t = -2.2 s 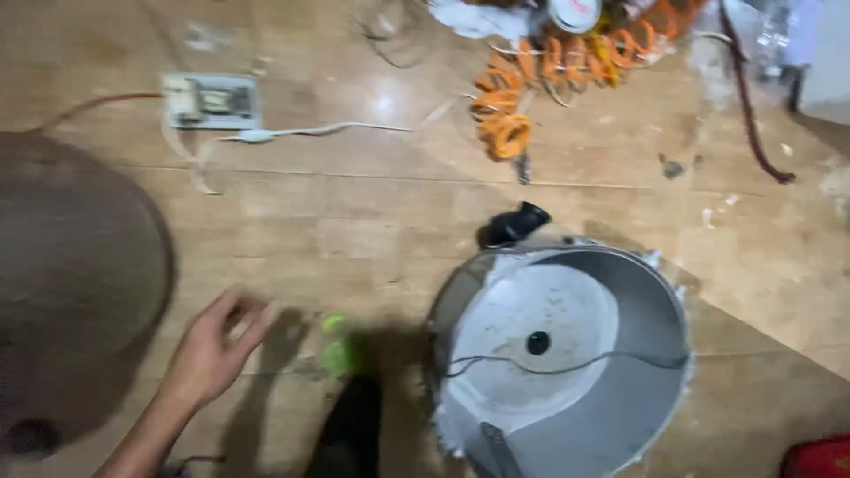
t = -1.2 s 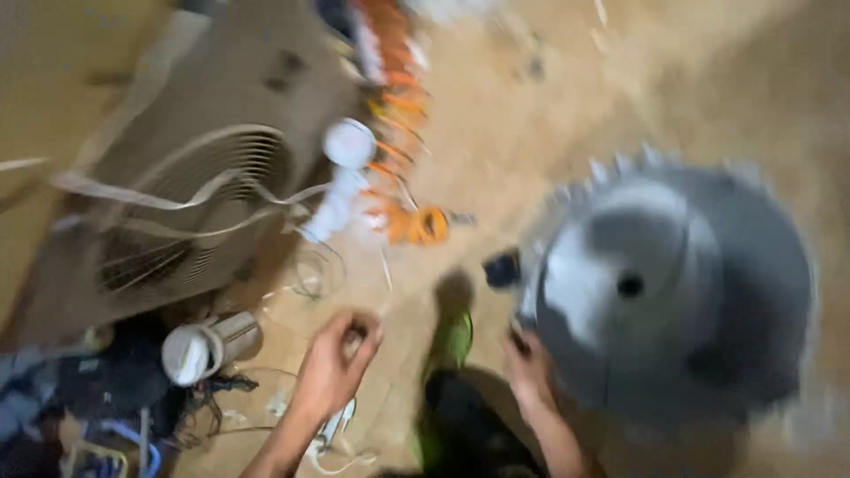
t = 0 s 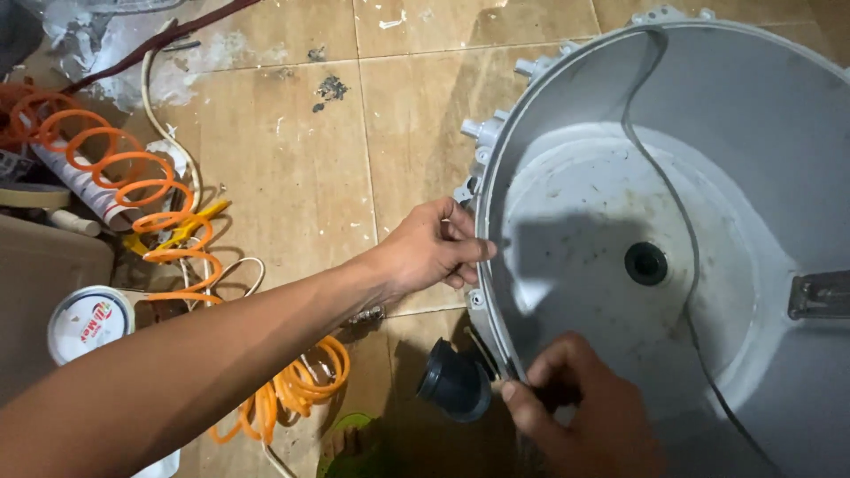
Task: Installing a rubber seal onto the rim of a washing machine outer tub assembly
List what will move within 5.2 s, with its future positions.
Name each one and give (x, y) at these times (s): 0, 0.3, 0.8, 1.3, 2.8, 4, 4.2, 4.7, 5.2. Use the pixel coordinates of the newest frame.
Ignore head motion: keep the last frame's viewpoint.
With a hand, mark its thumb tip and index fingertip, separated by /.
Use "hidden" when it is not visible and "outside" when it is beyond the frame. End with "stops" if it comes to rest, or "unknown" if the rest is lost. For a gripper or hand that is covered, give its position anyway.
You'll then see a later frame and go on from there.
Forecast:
gray rubber seal cord: (695, 259) (699, 258) (697, 268) (690, 268) (695, 289) (674, 294) (672, 294) (680, 286) (675, 278)
left hand: (489, 253)/(470, 242) (491, 248)/(472, 237) (489, 251)/(472, 241) (481, 249)/(459, 232) (503, 385)/(534, 366) (518, 432)/(556, 402) (515, 430)/(554, 400) (508, 433)/(572, 404) (563, 441)/(618, 412)
right hand: (516, 400)/(538, 394) (547, 399)/(540, 355) (538, 402)/(525, 378) (540, 420)/(514, 365) outside/(560, 420) outside/(565, 439) outside/(588, 456) outside/(607, 469) outside/(603, 449)

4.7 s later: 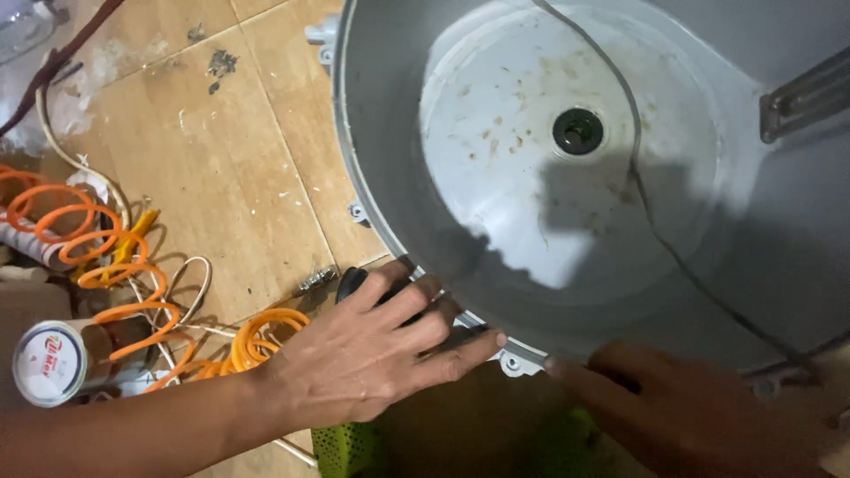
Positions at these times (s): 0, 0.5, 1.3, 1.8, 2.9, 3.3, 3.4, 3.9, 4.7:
gray rubber seal cord: (635, 173) (630, 163) (650, 187) (665, 163) (734, 158) (687, 171) (681, 167) (666, 167) (653, 187)
left hand: (433, 359)/(497, 323) (490, 360)/(548, 325) (464, 344)/(502, 356) (463, 278)/(468, 284) (552, 404)/(577, 341) (540, 388)/(533, 334) (546, 394)/(547, 340) (549, 386)/(550, 339) (554, 389)/(556, 352)
right hand: (616, 429)/(559, 374) (597, 410)/(551, 357) (630, 407)/(626, 406) (613, 361)/(622, 382) (604, 342)/(660, 349) (608, 354)/(674, 373) (606, 352)/(667, 371) (592, 339)/(659, 351) (676, 362)/(710, 373)

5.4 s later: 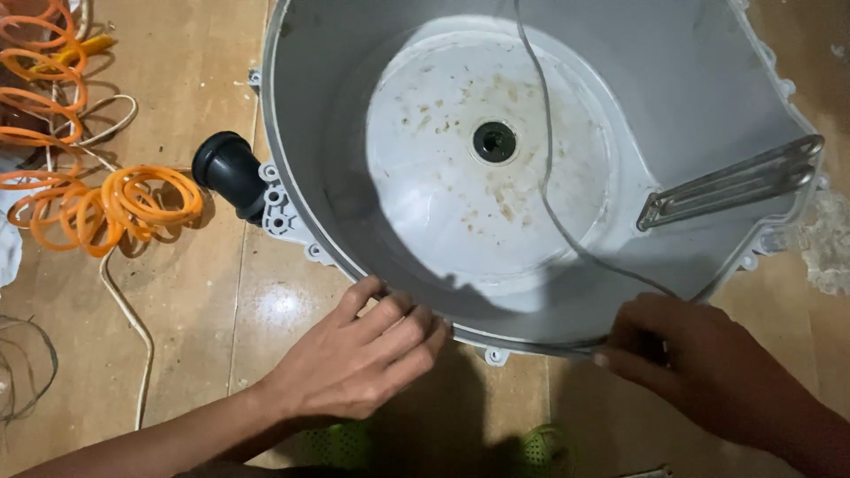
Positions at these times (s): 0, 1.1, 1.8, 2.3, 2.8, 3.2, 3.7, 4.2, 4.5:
gray rubber seal cord: (551, 215) (528, 240) (464, 194) (576, 195) (710, 260) (813, 284) (681, 248) (617, 206) (578, 174)
left hand: (421, 361)/(440, 326) (486, 395)/(519, 357) (437, 406)/(451, 376) (532, 412)/(588, 352) (514, 403)/(606, 398) (536, 400)/(643, 411) (546, 390)/(571, 381) (554, 377)/(560, 367) (519, 380)/(545, 375)
right hand: (614, 363)/(637, 369) (570, 359)/(611, 357) (574, 298)/(588, 284) (626, 341)/(652, 329) (666, 414)/(702, 392) (763, 438)/(796, 439) (659, 395)/(671, 391) (606, 357)/(633, 348) (602, 371)/(639, 341)

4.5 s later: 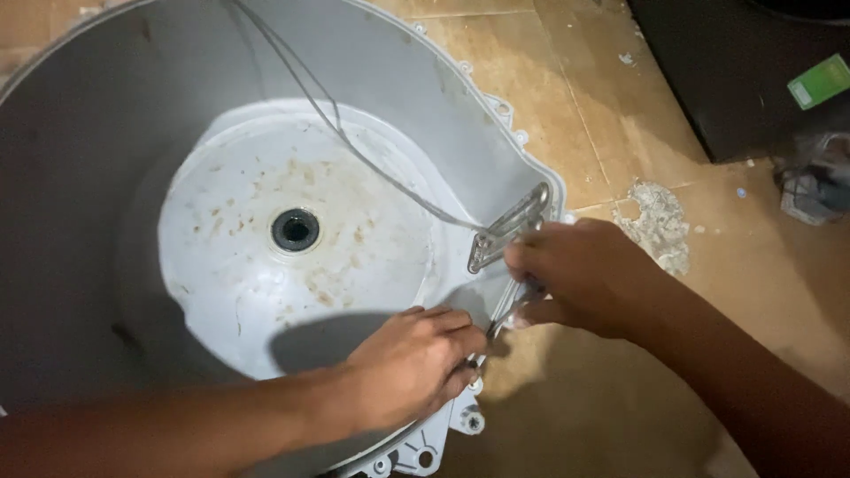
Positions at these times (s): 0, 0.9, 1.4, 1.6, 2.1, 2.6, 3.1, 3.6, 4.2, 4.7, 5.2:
gray rubber seal cord: (398, 187) (304, 242) (365, 224) (434, 184) (495, 184) (492, 183) (488, 172) (494, 167) (493, 155) (484, 159) (481, 166)
left hand: (464, 374)/(482, 354) (528, 345)/(496, 352) (544, 331)/(539, 342) (568, 325)/(569, 335) (600, 311)/(595, 320) (598, 268)/(593, 272) (609, 263)/(611, 264) (615, 262)/(594, 255) (628, 261)/(602, 253) (624, 277)/(601, 253) (642, 255)/(613, 242)
right hand: (525, 319)/(532, 277) (510, 310)/(474, 306) (508, 256)/(499, 267) (562, 215)/(545, 221) (624, 191)/(611, 201) (620, 193)/(610, 196) (615, 195)/(608, 204) (617, 194)/(613, 207) (613, 193)/(608, 209) (599, 194)/(598, 206) (584, 193)/(581, 209)

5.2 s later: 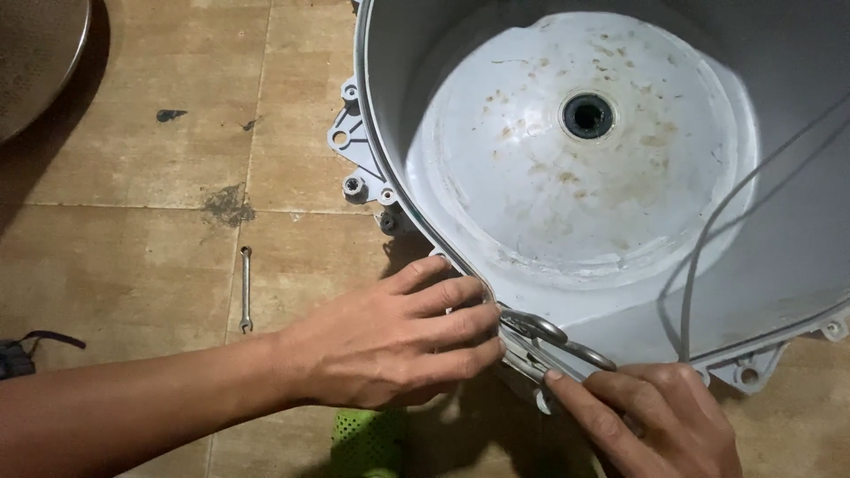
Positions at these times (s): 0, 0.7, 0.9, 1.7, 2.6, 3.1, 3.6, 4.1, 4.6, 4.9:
gray rubber seal cord: (703, 235) (700, 232) (704, 225) (726, 221) (703, 220) (704, 226) (703, 228) (695, 220) (759, 224) (748, 223)
left hand: (458, 376)/(499, 341) (473, 387)/(516, 354) (468, 375)/(518, 346) (484, 375)/(516, 355) (487, 378)/(520, 351) (470, 375)/(515, 353) (471, 382)/(509, 364) (487, 401)/(533, 366) (498, 417)/(562, 383) (503, 421)/(561, 384)
right hand: (570, 411)/(552, 381) (571, 417)/(575, 389) (571, 435)/(569, 400) (577, 446)/(555, 390) (564, 416)/(578, 415) (587, 426)/(559, 390) (570, 437)/(551, 392) (584, 439)/(572, 382) (615, 401)/(614, 386) (609, 398)/(607, 384)

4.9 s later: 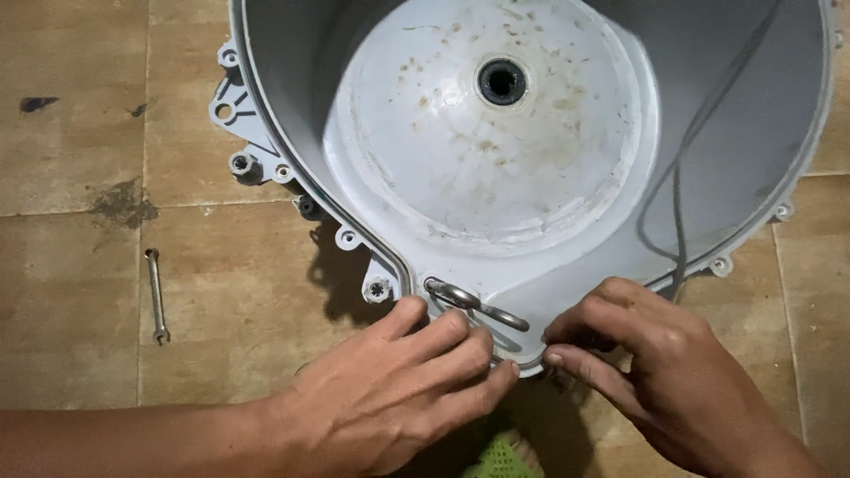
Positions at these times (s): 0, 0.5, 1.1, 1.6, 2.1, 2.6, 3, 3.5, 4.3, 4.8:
gray rubber seal cord: (677, 183) (683, 181) (683, 178) (673, 157) (671, 151) (740, 111) (721, 117) (725, 111) (648, 62) (646, 86)
left hand: (460, 405)/(514, 361) (448, 409)/(494, 363) (460, 409)/(512, 372) (479, 401)/(534, 362) (470, 399)/(498, 379) (486, 406)/(500, 381) (491, 399)/(516, 377) (514, 385)/(513, 368) (487, 337)/(497, 309) (541, 373)/(459, 327)
right hand: (560, 365)/(558, 352) (568, 364)/(579, 363) (555, 354)/(563, 332) (542, 359)/(551, 321) (581, 344)/(606, 324) (644, 345)/(653, 329) (627, 316)/(651, 301) (619, 316)/(655, 293) (598, 237)/(615, 214) (646, 205)/(643, 184)

